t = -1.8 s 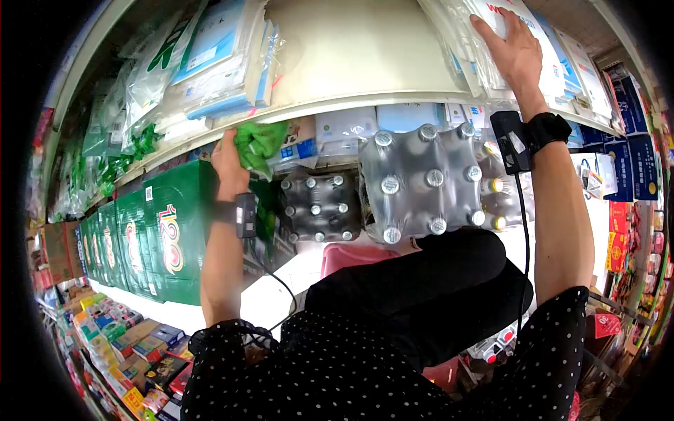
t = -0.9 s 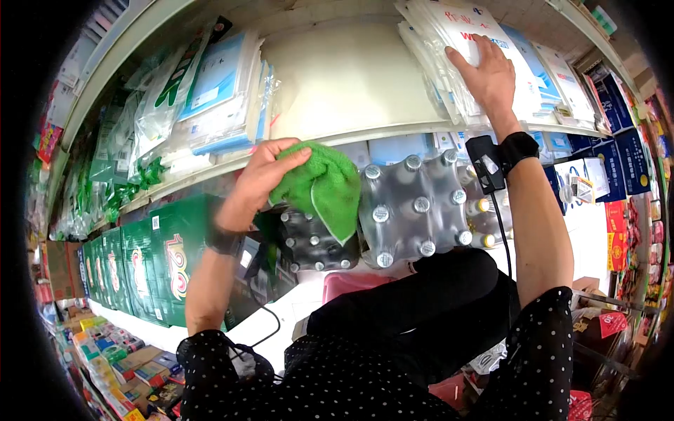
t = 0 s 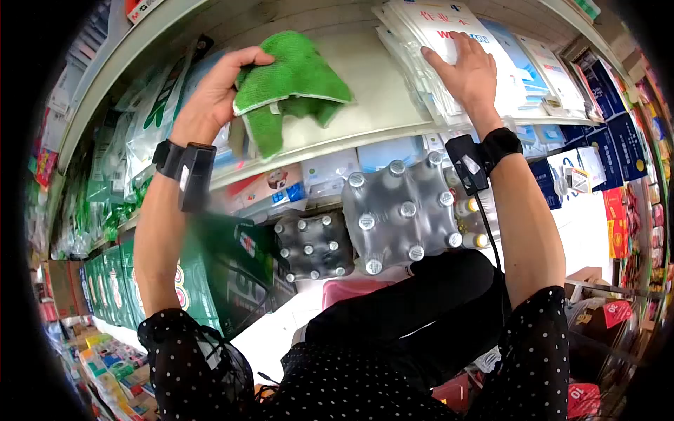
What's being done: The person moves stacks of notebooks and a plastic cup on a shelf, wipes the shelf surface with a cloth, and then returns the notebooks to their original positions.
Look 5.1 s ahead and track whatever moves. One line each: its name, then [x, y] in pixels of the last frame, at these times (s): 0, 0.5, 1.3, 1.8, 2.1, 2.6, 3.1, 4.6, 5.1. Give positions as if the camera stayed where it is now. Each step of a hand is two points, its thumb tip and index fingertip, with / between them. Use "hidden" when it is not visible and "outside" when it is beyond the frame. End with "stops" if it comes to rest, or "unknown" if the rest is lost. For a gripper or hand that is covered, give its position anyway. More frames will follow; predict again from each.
green cleaning cloth: [289, 84] [336, 81] [338, 48] [346, 112] [343, 77] [343, 52] [328, 120] [294, 141] [402, 118]
left hand: [267, 54]/[278, 53] [341, 54]/[344, 44] [330, 56]/[331, 32] [319, 129]/[347, 106] [325, 95]/[339, 74] [327, 63]/[342, 49] [297, 129]/[334, 121] [286, 143]/[296, 138] [384, 118]/[404, 114]

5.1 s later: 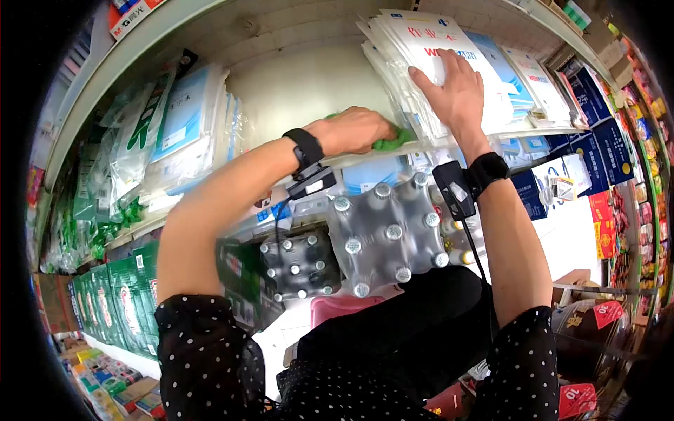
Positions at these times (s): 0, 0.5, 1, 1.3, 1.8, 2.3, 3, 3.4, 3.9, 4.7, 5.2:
green cleaning cloth: [388, 138] [353, 125] [285, 71] [233, 83] [267, 94] [235, 83] [232, 84] [258, 93] [260, 80] [257, 69] [333, 60]
left hand: [369, 139]/[389, 135] [340, 135]/[372, 127] [302, 68]/[298, 60] [257, 70]/[251, 66] [283, 105]/[283, 103] [266, 73]/[259, 71] [259, 76]/[251, 79] [279, 98]/[277, 95] [279, 89]/[267, 83] [274, 71]/[264, 60] [356, 60]/[357, 51]

